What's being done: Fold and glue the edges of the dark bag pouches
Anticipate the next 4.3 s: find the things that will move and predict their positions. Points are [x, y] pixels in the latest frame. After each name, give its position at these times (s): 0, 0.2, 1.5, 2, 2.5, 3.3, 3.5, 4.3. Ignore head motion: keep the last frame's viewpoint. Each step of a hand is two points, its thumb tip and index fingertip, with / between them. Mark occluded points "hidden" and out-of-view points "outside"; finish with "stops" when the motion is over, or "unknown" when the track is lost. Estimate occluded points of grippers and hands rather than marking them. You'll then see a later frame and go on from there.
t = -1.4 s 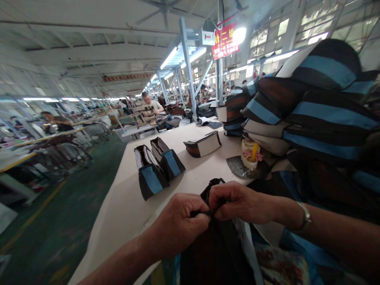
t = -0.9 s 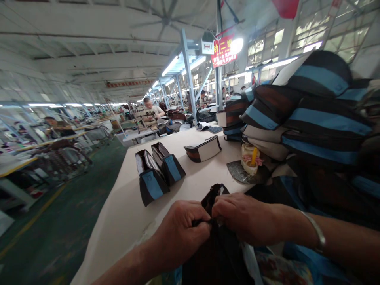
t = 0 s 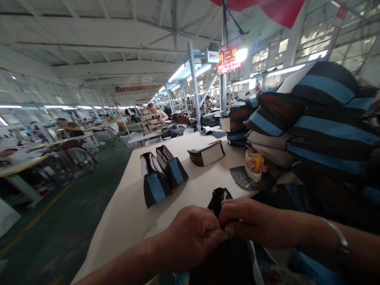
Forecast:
dark pouch with blue stripe: [223, 252] [224, 254] [233, 233] [207, 236] [215, 253] stops
left hand: [227, 238]/[209, 244] [226, 230]/[217, 243] [228, 205]/[217, 198] [199, 195]/[198, 212] [229, 232]/[224, 229] [226, 227]/[223, 229] [231, 233]/[221, 231] [218, 223]/[220, 229]
right hand: [227, 233]/[229, 238] [230, 235]/[235, 238] [219, 216]/[223, 212] [232, 231]/[235, 226] [233, 233]/[229, 226] [231, 231]/[231, 227] [228, 228]/[229, 229] [229, 222]/[227, 225]

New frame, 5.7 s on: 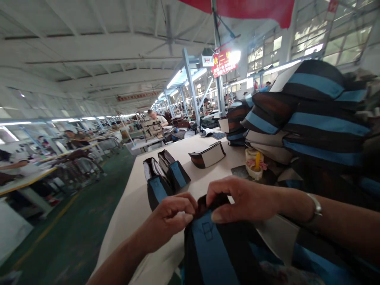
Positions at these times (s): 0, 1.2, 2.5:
dark pouch with blue stripe: [215, 244] [214, 256] [222, 254]
left hand: [194, 218]/[190, 228] [211, 230]/[204, 239] [210, 222]/[205, 233]
right hand: [213, 228]/[210, 218] [219, 228]/[211, 216] [223, 219]/[217, 217]

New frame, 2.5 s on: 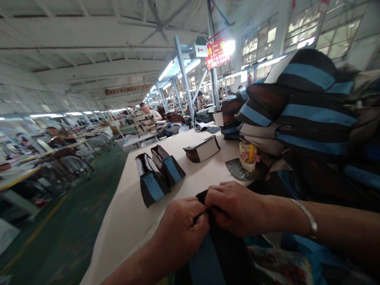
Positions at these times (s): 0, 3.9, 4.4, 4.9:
dark pouch with blue stripe: [217, 249] outside stops
dark pouch with grey side panel: [202, 150] [197, 148] [202, 158] [211, 179]
right hand: [217, 214]/[211, 212] [203, 149]/[204, 151] unknown

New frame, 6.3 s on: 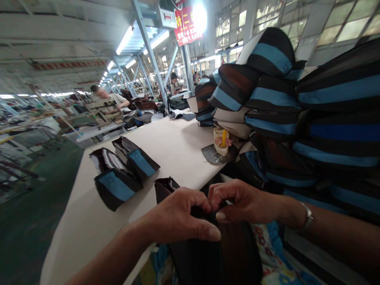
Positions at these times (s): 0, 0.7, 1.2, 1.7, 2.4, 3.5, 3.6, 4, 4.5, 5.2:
dark pouch with grey side panel: [209, 241] [208, 246] [210, 251] [211, 252] [213, 266] outside outside outside outside outside
left hand: [220, 233]/[208, 225] [213, 231]/[207, 230] [207, 231]/[206, 233] [204, 222]/[208, 233] [219, 238]/[211, 246] outside/[146, 268] outside/[152, 273] [172, 262]/[162, 269] [165, 255]/[163, 272] [165, 244]/[155, 270]
right hand: [219, 224]/[216, 217] [216, 231]/[215, 220] [216, 230]/[215, 224] [218, 221]/[217, 219] [234, 238]/[222, 235] [158, 283]/[156, 253] [159, 283]/[154, 252] [173, 266]/[165, 242] [173, 260]/[169, 238] [168, 250]/[169, 234]

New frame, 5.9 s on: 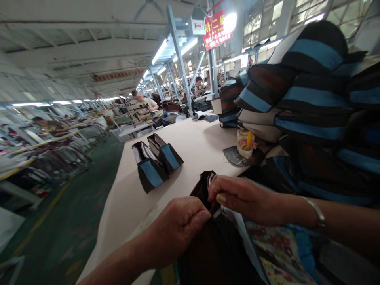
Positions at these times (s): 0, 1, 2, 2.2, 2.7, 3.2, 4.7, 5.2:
dark pouch with grey side panel: [218, 239] [215, 236] [213, 207] [233, 217] [216, 215] [218, 230] [212, 249] [241, 244]
left hand: [212, 213]/[199, 229] [194, 214]/[192, 220] [165, 171]/[169, 166] [213, 188]/[214, 168] [196, 163]/[199, 176] [235, 219]/[230, 214] [233, 228]/[227, 237] [224, 223]/[230, 234]
right hand: [217, 204]/[216, 208] [208, 219]/[228, 213] [223, 180]/[228, 179] [215, 200]/[218, 199] [243, 204]/[236, 199] [245, 222]/[237, 207] [239, 232]/[239, 233] [245, 223]/[245, 226]

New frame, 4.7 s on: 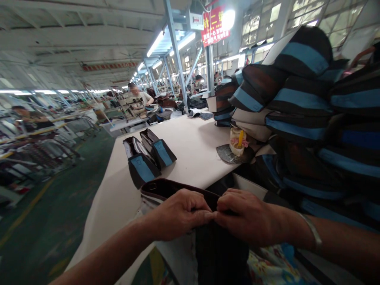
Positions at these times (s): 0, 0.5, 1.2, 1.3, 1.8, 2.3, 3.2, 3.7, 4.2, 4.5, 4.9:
dark pouch with grey side panel: [196, 237] [223, 231] [201, 245] [203, 245] [213, 240] [215, 235] [208, 238] [207, 242] [209, 247] [219, 247] [220, 243]
left hand: [216, 218]/[211, 226] [208, 213]/[213, 222] [206, 229]/[192, 232] [207, 226]/[191, 234] [208, 215]/[197, 227] [201, 208]/[194, 224] [196, 211]/[190, 227] [193, 215]/[185, 232] [201, 209]/[189, 231] [214, 219]/[199, 238] [201, 207]/[203, 223]
right hand: [223, 221]/[223, 223] [228, 212]/[227, 214] [203, 225]/[204, 213] [207, 223]/[206, 212] [212, 218]/[211, 209] [212, 207]/[211, 204] [205, 209]/[206, 207] [198, 211]/[201, 209] [211, 220]/[211, 223] [214, 206]/[209, 211] [217, 215]/[230, 215]

